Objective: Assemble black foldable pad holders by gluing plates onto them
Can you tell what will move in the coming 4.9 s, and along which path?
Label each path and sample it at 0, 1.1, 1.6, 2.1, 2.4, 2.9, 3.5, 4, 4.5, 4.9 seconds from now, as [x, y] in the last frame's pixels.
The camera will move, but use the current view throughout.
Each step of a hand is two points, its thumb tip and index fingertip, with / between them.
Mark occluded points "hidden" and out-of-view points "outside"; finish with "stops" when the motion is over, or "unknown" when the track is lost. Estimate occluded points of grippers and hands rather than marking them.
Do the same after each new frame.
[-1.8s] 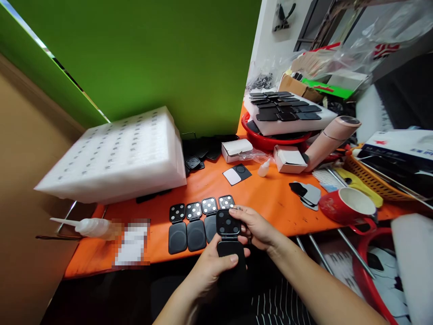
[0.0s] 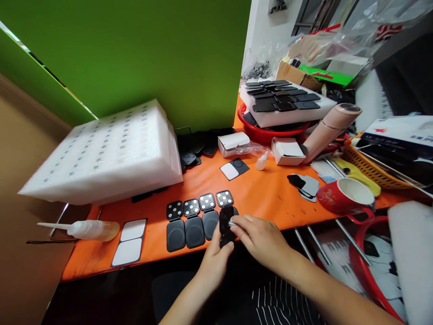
black foldable pad holder: [227, 227] [228, 233] [229, 238] [229, 235] [228, 234] [228, 239] [229, 242] [229, 248] [219, 243] [227, 250]
small silver magnet stick: [232, 223] [231, 230] [234, 227] [232, 233] hidden hidden hidden hidden hidden hidden
left hand: [235, 243]/[231, 222] [237, 257]/[231, 222] [238, 262]/[233, 223] [238, 262]/[235, 229] [233, 256]/[227, 217] [236, 265]/[228, 225] [234, 271]/[230, 225] [232, 268]/[233, 234] [222, 245]/[228, 232] [226, 256]/[236, 235]
right hand: [235, 226]/[233, 226] [229, 232]/[229, 237] [236, 229]/[236, 235] [233, 234]/[235, 240] [233, 237]/[235, 243] [230, 228]/[231, 240] [231, 223]/[231, 235] [228, 234]/[233, 245] stops

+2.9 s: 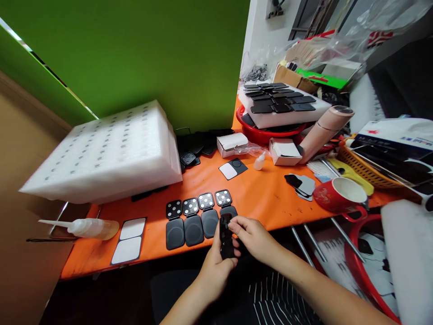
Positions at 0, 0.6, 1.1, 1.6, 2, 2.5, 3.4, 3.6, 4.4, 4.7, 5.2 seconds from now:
black foldable pad holder: [227, 237] [227, 239] [227, 245] [217, 240] [224, 247] [216, 240] [229, 231] [241, 212] [239, 204] stops
small silver magnet stick: hidden hidden hidden hidden hidden hidden [248, 229] [258, 209] [261, 197] [260, 197] [252, 203]
left hand: [234, 261]/[226, 222] [233, 266]/[228, 223] [231, 264]/[231, 231] [221, 241]/[226, 228] [224, 252]/[235, 231] [221, 241]/[225, 228] [230, 210]/[230, 206] [235, 204]/[226, 189] [211, 170]/[209, 158] [197, 160]/[198, 151] [201, 190]/[196, 183]
right hand: [229, 225]/[229, 237] [229, 220]/[229, 232] [226, 230]/[232, 241] [224, 231]/[231, 245] [226, 231]/[233, 243] [223, 234]/[231, 249] [239, 232]/[242, 237] [248, 208]/[252, 216] [254, 196]/[255, 199] [253, 195]/[254, 199] [242, 206]/[240, 201]

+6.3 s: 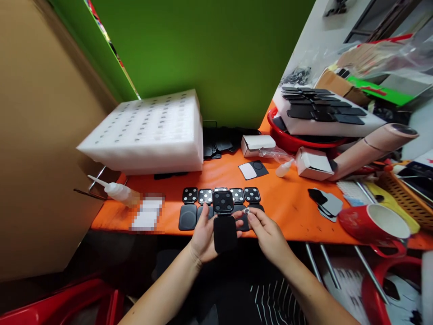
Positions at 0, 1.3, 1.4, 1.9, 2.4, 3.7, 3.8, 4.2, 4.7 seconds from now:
black foldable pad holder: [224, 219] [239, 218] [240, 218] [245, 224] [249, 224] [242, 218] [245, 220] [252, 229] [245, 217]
small silver magnet stick: [247, 211] [242, 225] [243, 226] [251, 211] [253, 217] hidden hidden hidden hidden
left hand: [207, 203]/[236, 210] [240, 237]/[237, 208] [241, 237]/[237, 208] [246, 246]/[241, 215] [239, 246]/[245, 213] [244, 230]/[243, 214] [244, 233]/[245, 212] [242, 245]/[254, 224] [242, 222]/[248, 222]
right hand: [249, 214]/[240, 214] [238, 226]/[241, 230] [237, 227]/[241, 231] [250, 213]/[245, 221] [247, 216]/[249, 225] [250, 211]/[248, 224] [251, 209]/[251, 224] [255, 213]/[262, 227] [248, 218]/[251, 236]

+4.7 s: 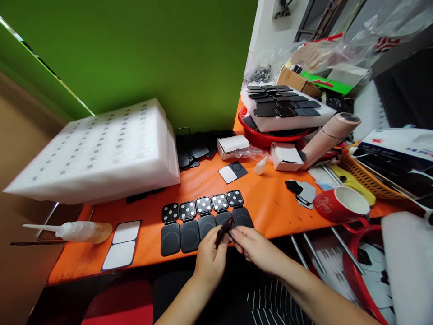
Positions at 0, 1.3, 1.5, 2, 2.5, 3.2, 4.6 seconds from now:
black foldable pad holder: [224, 233] [261, 211] [255, 208] stops
small silver magnet stick: hidden hidden hidden hidden hidden [272, 203] [251, 234]
left hand: [225, 235]/[232, 233] [238, 229]/[238, 213] [251, 240]/[251, 216] [252, 240]/[251, 218] [230, 239]/[237, 229] [214, 185]/[213, 179] [206, 215]/[207, 201]
right hand: [229, 230]/[236, 248] [263, 205]/[265, 213] [260, 203]/[268, 210] [292, 193]/[286, 197] [245, 226]/[240, 225] [264, 200]/[264, 201] [236, 234]/[243, 245]

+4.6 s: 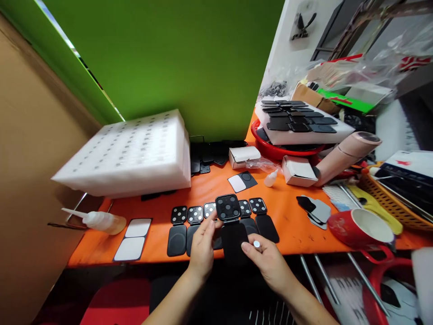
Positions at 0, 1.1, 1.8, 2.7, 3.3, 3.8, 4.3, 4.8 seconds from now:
black foldable pad holder: [232, 228] [230, 253] [230, 255] [240, 254] [242, 254] [239, 251] [277, 206] [307, 173]
small silver magnet stick: [257, 245] [252, 223] [249, 222] [257, 225] [262, 227] [263, 232] [309, 237] hidden
left hand: [214, 220]/[216, 207] [245, 255]/[244, 263] [243, 257]/[237, 271] [247, 263]/[243, 243] [248, 264]/[244, 243] [243, 257]/[239, 238] [227, 229]/[224, 217] [219, 215]/[223, 210]
right hand: [242, 243]/[248, 255] [240, 220]/[246, 235] [237, 220]/[243, 234] [249, 225]/[248, 227] [252, 226]/[253, 234] [254, 231]/[253, 240] [295, 228]/[298, 242] [315, 181]/[311, 191]

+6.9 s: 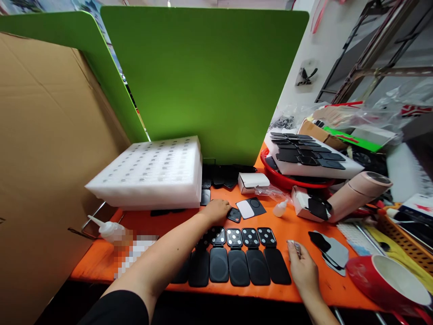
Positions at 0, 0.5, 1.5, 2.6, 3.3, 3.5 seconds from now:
black foldable pad holder: [230, 213] [237, 203] [246, 264] [238, 283] [246, 293] [245, 294]
small silver magnet stick: [297, 249] [297, 248] [271, 247] [260, 246] [259, 252] [259, 253]
left hand: [230, 215]/[231, 208] [236, 209]/[234, 203] [246, 262]/[249, 247] [253, 282]/[259, 295] [244, 261]/[239, 249] [242, 257]/[239, 251]
right hand: [288, 242]/[286, 245] [291, 242]/[289, 244] [262, 244]/[258, 248] [249, 245]/[254, 260] [248, 249]/[255, 263] [247, 251]/[256, 265]

